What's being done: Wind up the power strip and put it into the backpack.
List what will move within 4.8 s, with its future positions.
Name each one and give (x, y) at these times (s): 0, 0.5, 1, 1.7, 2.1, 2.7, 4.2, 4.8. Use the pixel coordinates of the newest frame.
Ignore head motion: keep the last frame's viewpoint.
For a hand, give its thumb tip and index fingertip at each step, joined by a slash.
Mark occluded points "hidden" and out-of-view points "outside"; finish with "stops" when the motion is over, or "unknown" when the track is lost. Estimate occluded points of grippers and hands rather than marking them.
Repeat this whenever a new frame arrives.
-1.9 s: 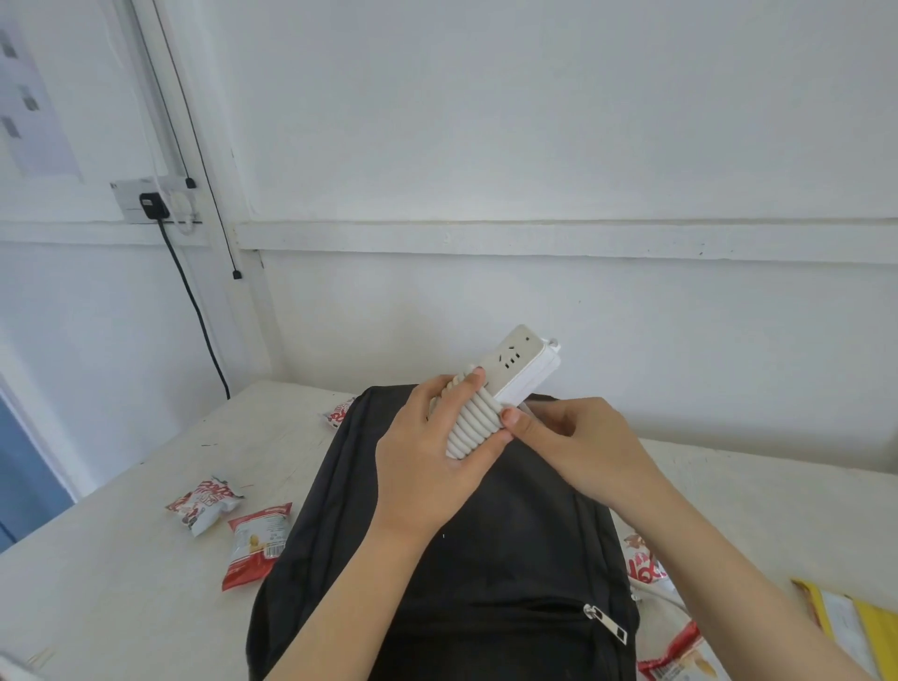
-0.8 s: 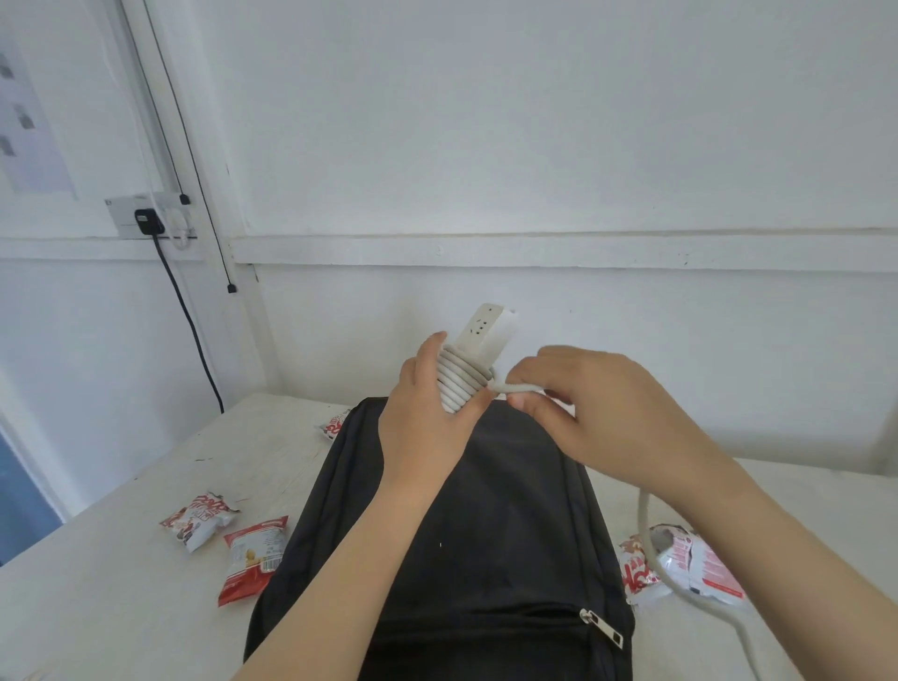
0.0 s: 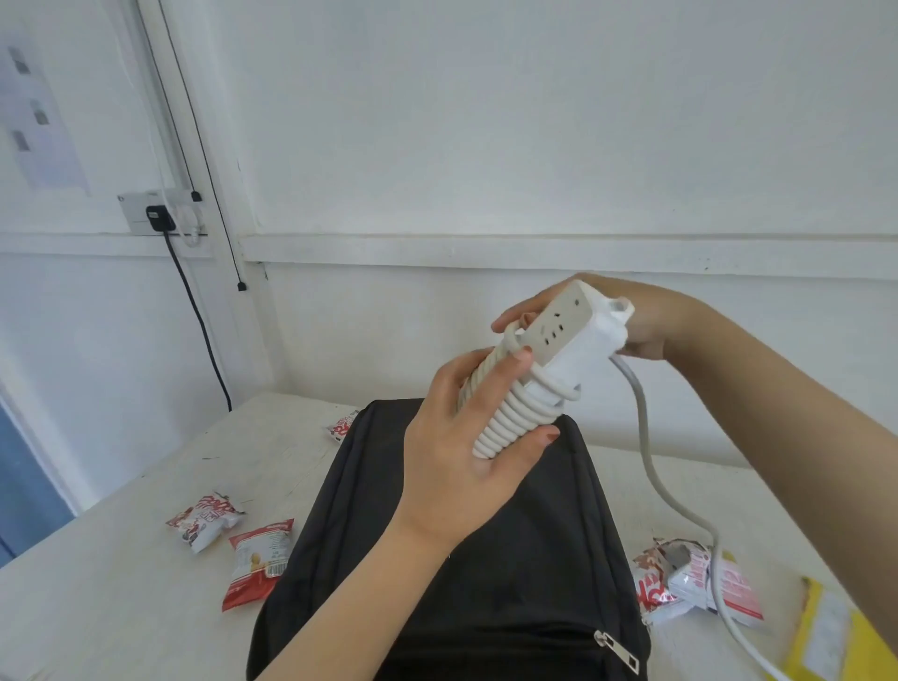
white power strip with cord: (537, 372) (460, 387) (458, 400) (475, 385) (478, 380) (553, 410) (438, 382) (479, 362)
left hand: (550, 418)/(509, 345) (491, 411)/(439, 361) (481, 421)/(434, 365) (492, 405)/(457, 349) (495, 394)/(458, 336) (562, 451)/(525, 365) (463, 393)/(414, 340) (499, 374)/(455, 320)
right hand: (548, 342)/(529, 363) (494, 355)/(492, 377) (492, 397)/(479, 405) (563, 417)/(574, 437) (571, 368)/(585, 378) (513, 318)/(524, 313) (577, 411)/(552, 442) (620, 378)/(636, 409)

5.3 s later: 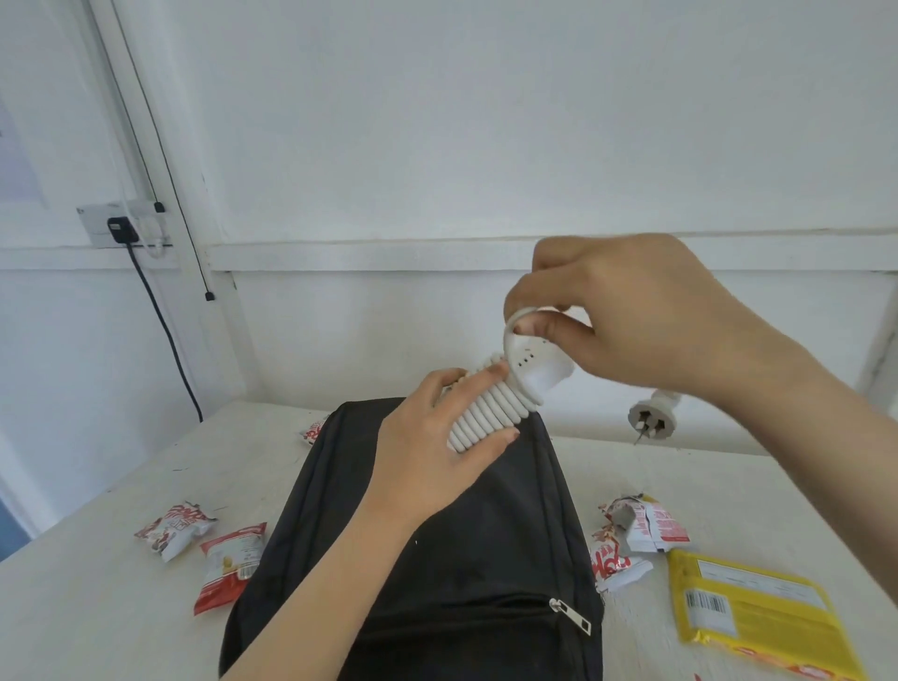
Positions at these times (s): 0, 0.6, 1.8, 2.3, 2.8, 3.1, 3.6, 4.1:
white power strip with cord: (498, 400) (501, 402) (480, 392) (437, 394) (470, 413) (483, 424) (514, 416) (552, 425)
left hand: (516, 428)/(493, 360) (522, 434)/(473, 362) (506, 418)/(470, 344) (462, 411)/(419, 347) (489, 433)/(462, 369) (501, 438)/(479, 373) (530, 437)/(519, 366) (565, 463)/(529, 364)
right hand: (516, 314)/(512, 335) (536, 357)/(485, 355) (520, 366)/(492, 378) (540, 369)/(547, 399) (552, 436)/(546, 444) (599, 422)/(570, 426) (565, 344)/(570, 358) (564, 364)/(524, 351)

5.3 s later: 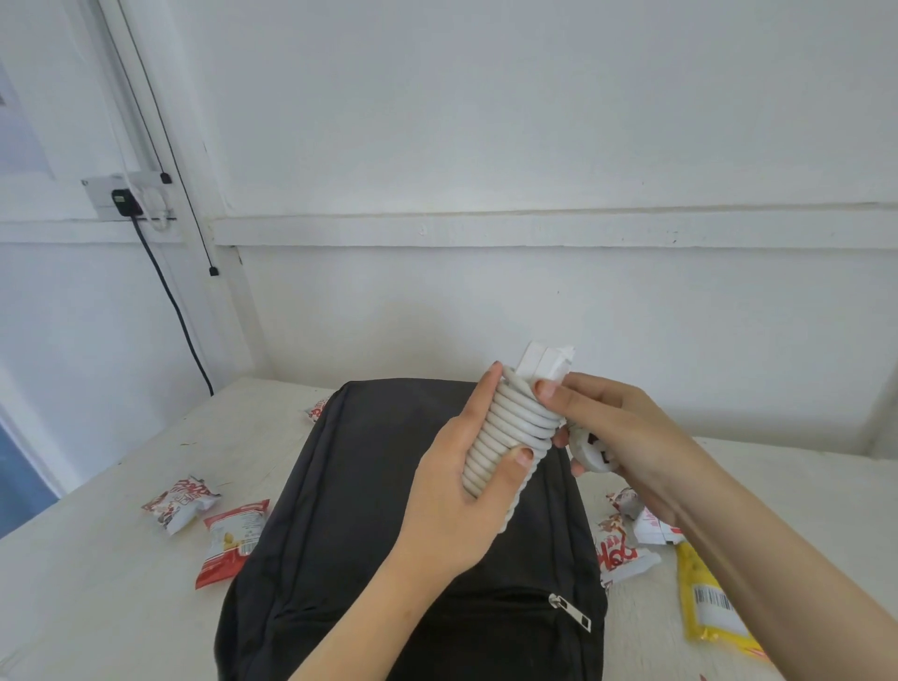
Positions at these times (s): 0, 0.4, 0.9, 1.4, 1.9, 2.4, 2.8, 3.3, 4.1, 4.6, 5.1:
white power strip with cord: (514, 428) (493, 442) (474, 422) (495, 450) (491, 471) (517, 580) (485, 677) outside (213, 607) (240, 575) (316, 578)
left hand: (532, 446)/(501, 360) (512, 445)/(499, 377) (502, 422)/(465, 360) (549, 506)/(499, 375) (422, 481)/(430, 427) outside/(378, 588) outside/(349, 641) (324, 609)/(356, 618) (345, 459)/(371, 388) (344, 445)/(375, 379) (340, 454)/(370, 388)
right hand: (537, 390)/(515, 398) (517, 393)/(498, 411) (480, 405)/(560, 350) (503, 411)/(531, 363) (539, 423)/(533, 403) (598, 560)/(603, 534) outside/(592, 627) outside (243, 615)/(306, 510) (258, 602)/(249, 545) (325, 630)/(298, 560)

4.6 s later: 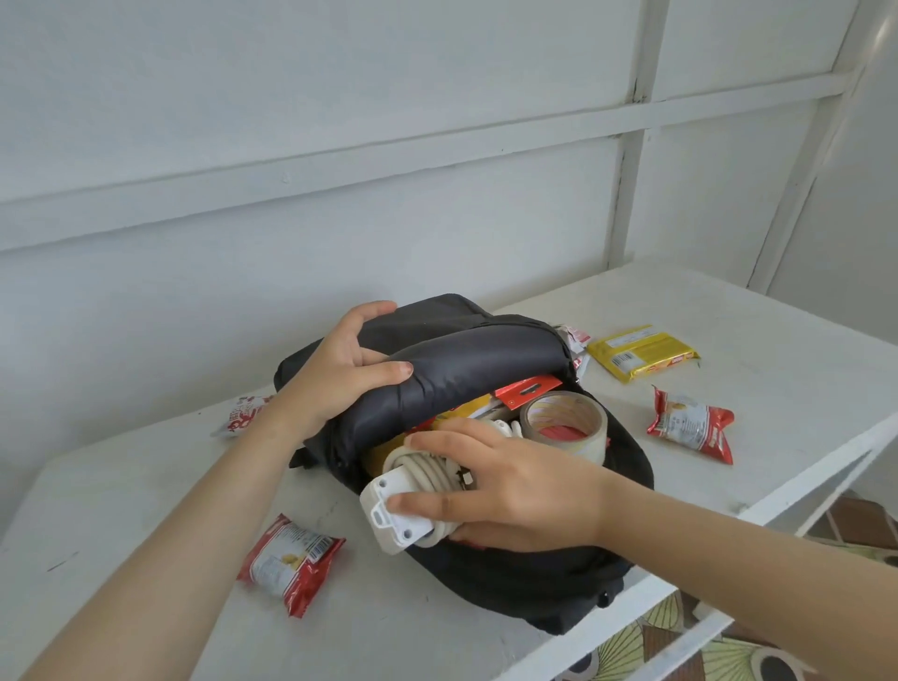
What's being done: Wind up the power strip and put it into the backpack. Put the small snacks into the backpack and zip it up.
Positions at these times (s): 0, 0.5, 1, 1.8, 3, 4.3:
white power strip with cord: (435, 489) (458, 473) (464, 482) hidden hidden hidden
red and silver snack packet: (690, 424) (690, 424) (690, 424) (690, 424) (700, 344) (592, 411)
white snack packet with red lettering: hidden hidden hidden hidden (597, 312) (572, 471)
left hand: (412, 365)/(399, 302) (412, 375)/(399, 312) (428, 388)/(409, 335) (534, 548)/(520, 446) (606, 307)/(583, 298) (507, 425)/(503, 391)
right hand: (444, 509)/(400, 482) (474, 512)/(420, 484) (506, 447)/(484, 421) (580, 451)/(577, 391) (694, 340)/(693, 319) (617, 424)/(588, 376)

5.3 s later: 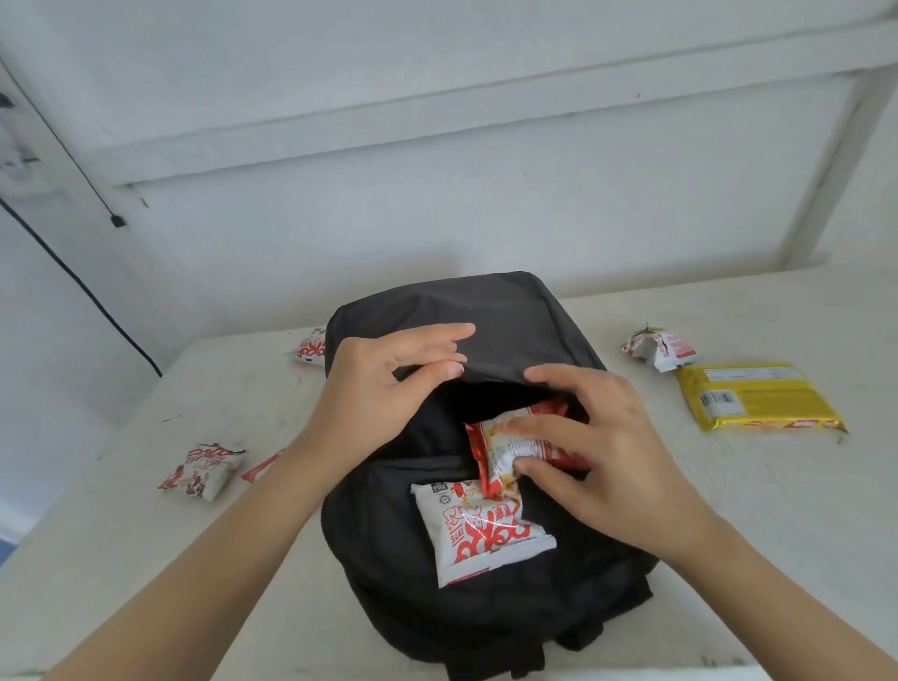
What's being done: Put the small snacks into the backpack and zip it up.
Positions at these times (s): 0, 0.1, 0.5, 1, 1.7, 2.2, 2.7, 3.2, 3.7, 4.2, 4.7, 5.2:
black backpack: (477, 456) (477, 453) (481, 457) (468, 455) (475, 457) (477, 464) (489, 466) (490, 462) (493, 461) (483, 464) (473, 464) (464, 486)
red and silver snack packet: (522, 445) (518, 433) (511, 408) stops
white snack packet with red lettering: (481, 527) (481, 527) (481, 527) (492, 516) (472, 403) (472, 411) (472, 411) (472, 411) (472, 411) hidden hidden hidden
yellow snack pack: (758, 397) (758, 397) (758, 397) (758, 397) (758, 397) (758, 397) (747, 398) (738, 455) (696, 401) (484, 458) (481, 477) (446, 421)
left hand: (459, 360)/(475, 325) (458, 358)/(473, 319) (453, 343)/(457, 297) (453, 338)/(450, 275) (454, 340)/(450, 277) (480, 368)/(494, 332) (557, 412)/(576, 386) (523, 421)/(546, 393) (492, 381)/(508, 371) (487, 371)/(497, 360) (419, 426)/(424, 413) (404, 368)/(416, 373)
right hand: (514, 457)/(507, 422) (502, 450)/(519, 389) (512, 414)/(524, 315) (505, 552)/(478, 461) (468, 424)/(502, 362) (485, 426)/(509, 323) (740, 427)/(749, 374) (743, 500)/(736, 411) (718, 456)/(721, 402) (484, 523)/(504, 442) (479, 555)/(529, 442) (436, 452)/(505, 394)

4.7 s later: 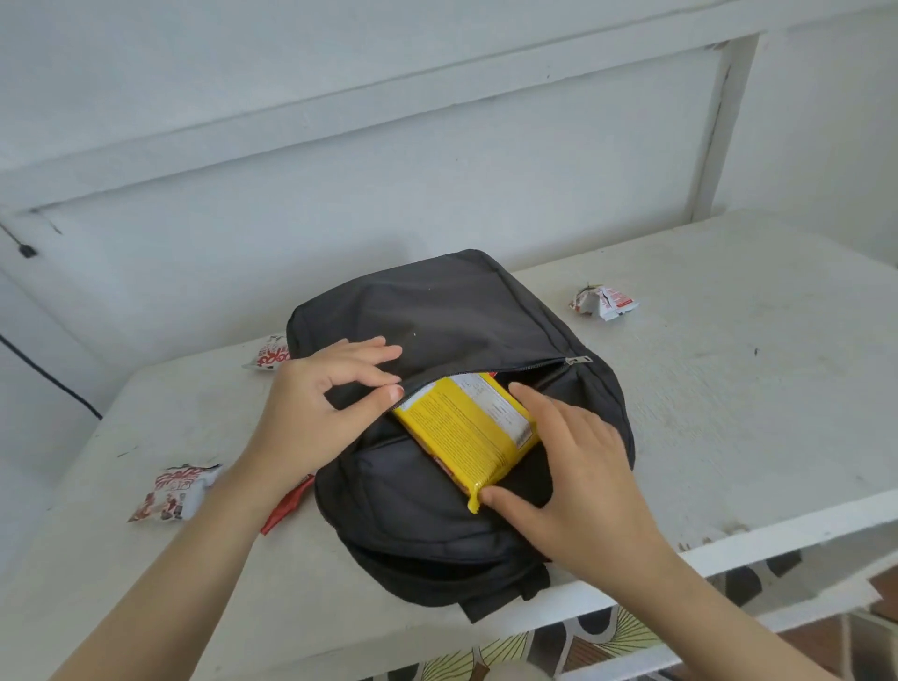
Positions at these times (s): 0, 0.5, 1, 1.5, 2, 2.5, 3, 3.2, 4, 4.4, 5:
black backpack: (456, 421) (448, 440) (440, 443) (450, 429) (475, 414) (478, 414) (467, 427) (459, 429) (472, 410) stops
yellow snack pack: (466, 428) (424, 382) (406, 357) (415, 358) (424, 360) (432, 361) (432, 361) (432, 361) hidden hidden hidden
crumpled white and red snack packet: (603, 302) (603, 302) (603, 302) (603, 302) (598, 301) (579, 272) (493, 375) (486, 358) (495, 383) (495, 383) hidden
red and silver snack packet: (288, 503) (288, 503) (288, 503) (288, 503) (288, 503) (288, 503) (288, 503) (288, 503) (288, 503) (241, 483) (331, 384)
white snack packet with red lettering: (175, 493) (175, 493) (175, 493) (175, 493) (175, 493) (175, 493) (175, 493) (175, 493) (175, 493) (185, 492) (217, 384)
left hand: (401, 390)/(404, 377) (379, 336)/(392, 337) (374, 314)/(385, 314) (445, 352)/(462, 321) (507, 366)/(513, 336) (481, 310)/(488, 302) (485, 273)/(489, 270) (486, 280)/(492, 276) (202, 476)/(215, 454) (200, 509)/(168, 487) (211, 380)/(209, 366)
right hand: (477, 492)/(504, 384) (422, 408)/(478, 340) (407, 358)/(452, 275) (491, 371)/(523, 296) (595, 301)/(611, 288) (614, 268)/(597, 261) (517, 357)/(538, 378) (509, 342)/(537, 329) (234, 475)/(260, 457) (247, 519)/(250, 489) (317, 424)/(334, 362)

